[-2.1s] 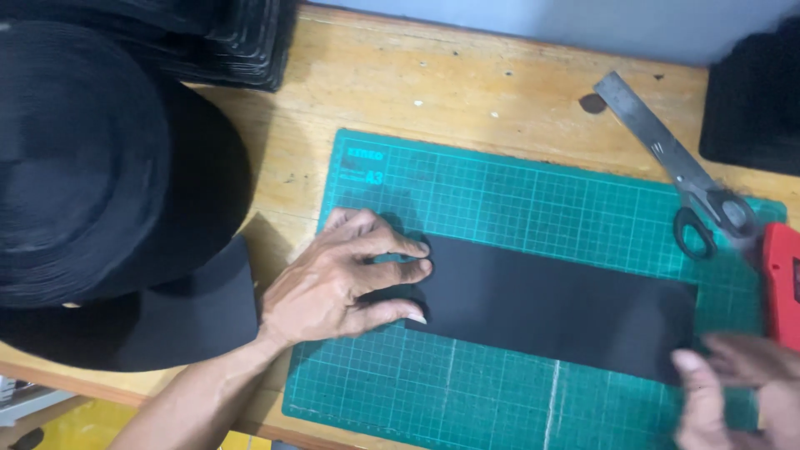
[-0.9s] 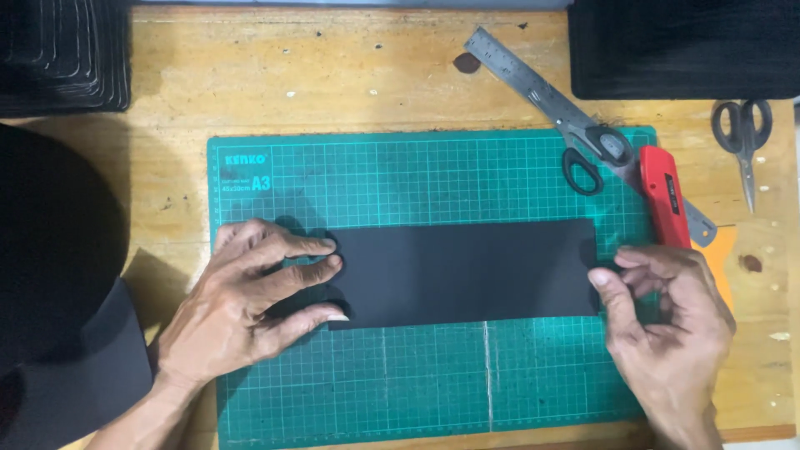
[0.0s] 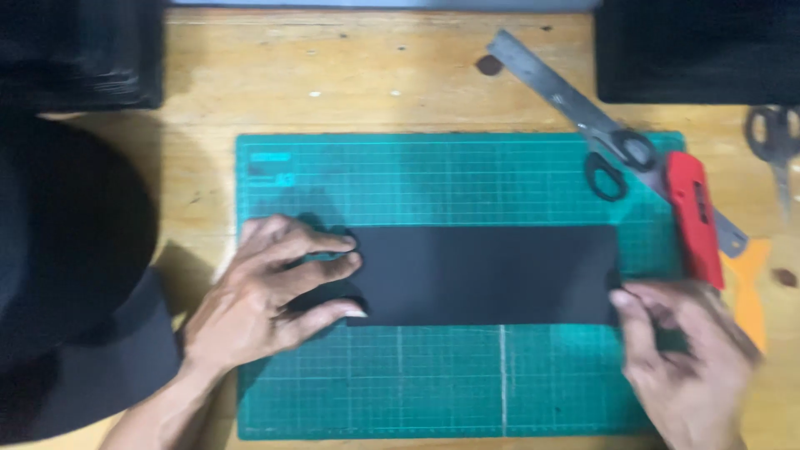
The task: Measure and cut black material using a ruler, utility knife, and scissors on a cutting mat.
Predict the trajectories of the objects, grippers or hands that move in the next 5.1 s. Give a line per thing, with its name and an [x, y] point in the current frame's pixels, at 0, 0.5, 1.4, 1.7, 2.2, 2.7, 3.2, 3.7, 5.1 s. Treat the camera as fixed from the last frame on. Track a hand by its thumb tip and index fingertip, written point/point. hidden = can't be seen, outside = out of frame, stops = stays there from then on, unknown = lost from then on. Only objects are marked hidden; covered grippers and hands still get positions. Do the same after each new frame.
left hand: [355, 316]/[355, 266] [355, 318]/[354, 268] [442, 383]/[445, 297] [373, 376]/[377, 300] [354, 339]/[347, 301] [461, 298]/[459, 285] [497, 296]/[467, 289] [590, 309]/[579, 283] [593, 307]/[613, 266]
right hand: [622, 290]/[628, 289] [515, 305]/[476, 285] [508, 301]/[466, 286] [518, 305]/[467, 280] [505, 304]/[467, 284] [505, 299]/[476, 286] [594, 293]/[572, 279] [599, 293]/[580, 282] [637, 324]/[615, 306]

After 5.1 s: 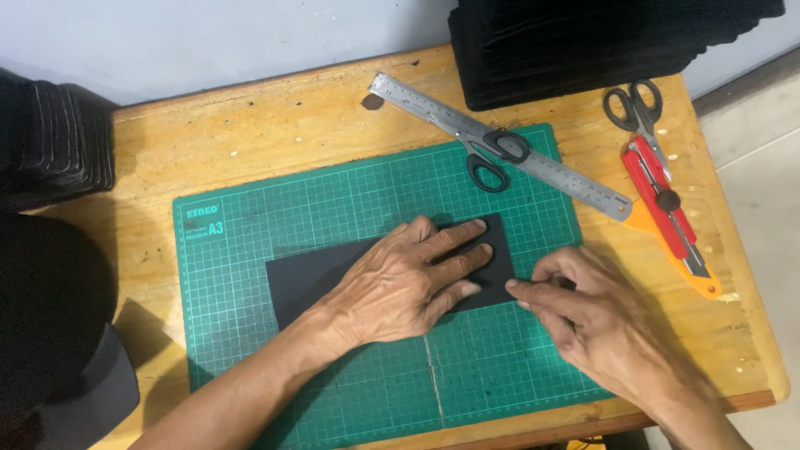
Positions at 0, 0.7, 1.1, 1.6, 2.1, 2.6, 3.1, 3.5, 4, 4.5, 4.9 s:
steel ruler: [500, 145] [500, 145] [497, 148] [490, 145] [490, 145] [510, 158] [510, 158] [499, 172] [483, 225] [496, 234] [502, 228]
black-handled scissors: [485, 153] [485, 153] [485, 153] [491, 158] [552, 134] stops
left hand: [474, 290]/[488, 250] [467, 292]/[489, 258] [468, 291]/[489, 254] [469, 293]/[491, 258] [469, 292]/[489, 258] [470, 291]/[490, 258] [470, 293]/[491, 258] [469, 292]/[490, 257] [468, 288]/[472, 258] [476, 288]/[478, 242] [480, 286]/[484, 243]
right hand: [536, 300]/[506, 287] [536, 228]/[536, 223] [561, 192]/[571, 175] [475, 197]/[498, 140] [551, 178]/[566, 130] [565, 209]/[572, 191] [575, 223]/[564, 199] [553, 250]/[554, 218] [479, 338]/[492, 302] [494, 354]/[502, 327] [498, 355]/[505, 332]

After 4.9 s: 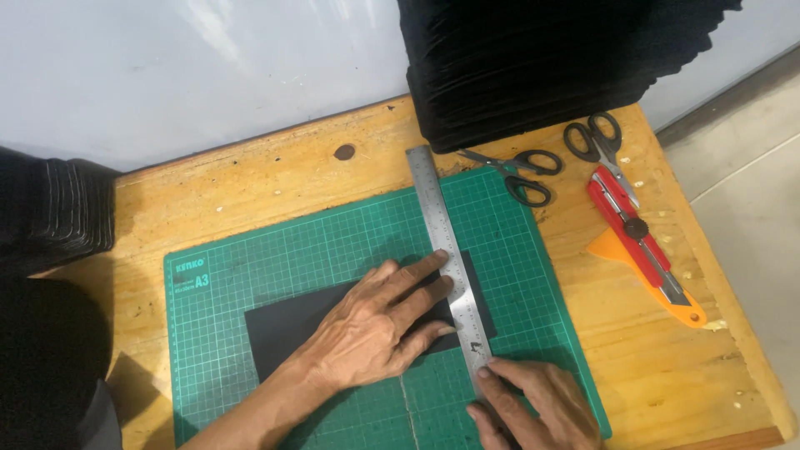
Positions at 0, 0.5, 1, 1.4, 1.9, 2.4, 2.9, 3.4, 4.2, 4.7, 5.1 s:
steel ruler: [452, 273] [455, 262] [456, 255] [453, 263] [456, 284] [465, 285] [471, 291] [470, 292] [470, 295] [466, 296] [465, 300]
left hand: [448, 328]/[450, 283] [450, 324]/[452, 281] [453, 332]/[452, 280] [465, 336]/[451, 285] [467, 342]/[450, 287] [472, 348]/[456, 284] stops
right hand: [473, 398]/[480, 374] [468, 401]/[479, 373] [470, 401]/[482, 372] [482, 414]/[494, 386] [496, 432]/[521, 407] [510, 433]/[526, 398] [523, 430]/[522, 405] [505, 442]/[511, 409] [536, 436]/[505, 421] [491, 435]/[509, 434] [492, 435]/[509, 435]

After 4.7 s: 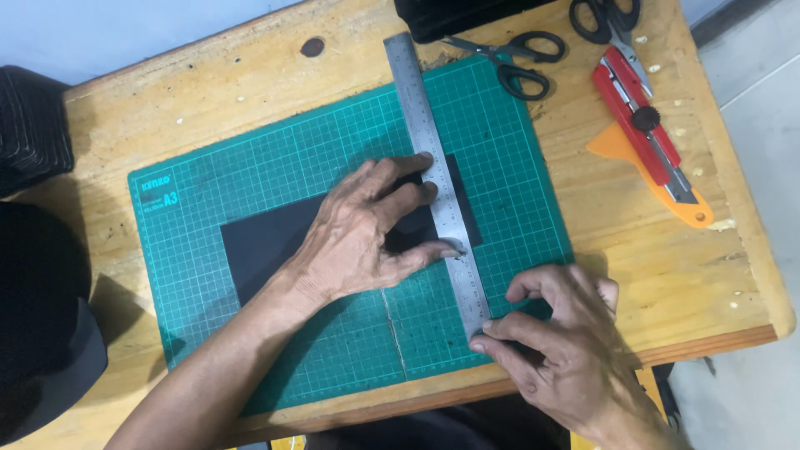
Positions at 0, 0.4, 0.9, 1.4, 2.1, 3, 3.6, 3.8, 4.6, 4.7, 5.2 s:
left hand: [452, 254]/[434, 195] [451, 254]/[434, 197] [457, 294]/[429, 202] [459, 295]/[432, 199] [454, 297]/[430, 197] [455, 286]/[430, 197] [454, 286]/[427, 179] stops

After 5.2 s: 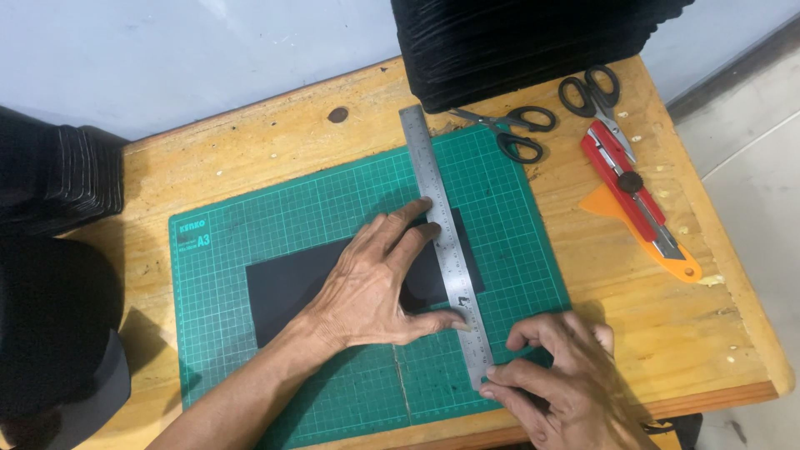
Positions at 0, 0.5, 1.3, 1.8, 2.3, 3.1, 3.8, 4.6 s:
right hand: [483, 388]/[489, 379] [481, 387]/[488, 379] [492, 395]/[518, 344] [495, 390]/[516, 351] [514, 383]/[520, 369] [512, 373]/[505, 374] [508, 373]/[496, 373] [509, 377]/[494, 372]

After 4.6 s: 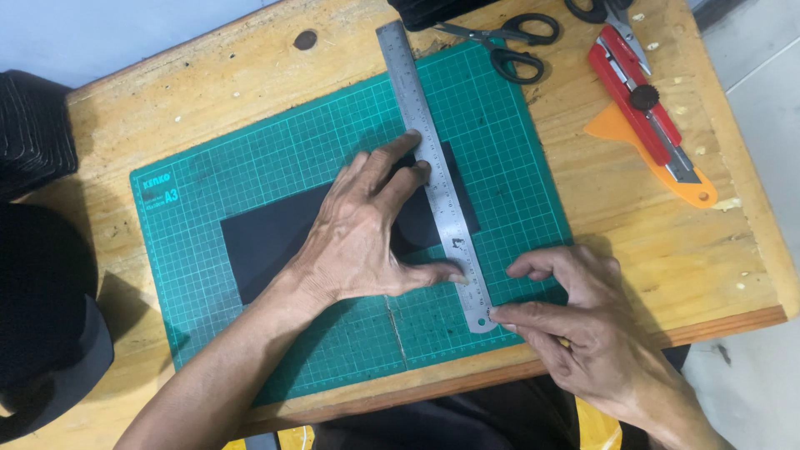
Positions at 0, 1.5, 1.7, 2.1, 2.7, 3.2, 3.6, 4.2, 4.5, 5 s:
right hand: [504, 320]/[488, 316] [485, 331]/[495, 322] stops

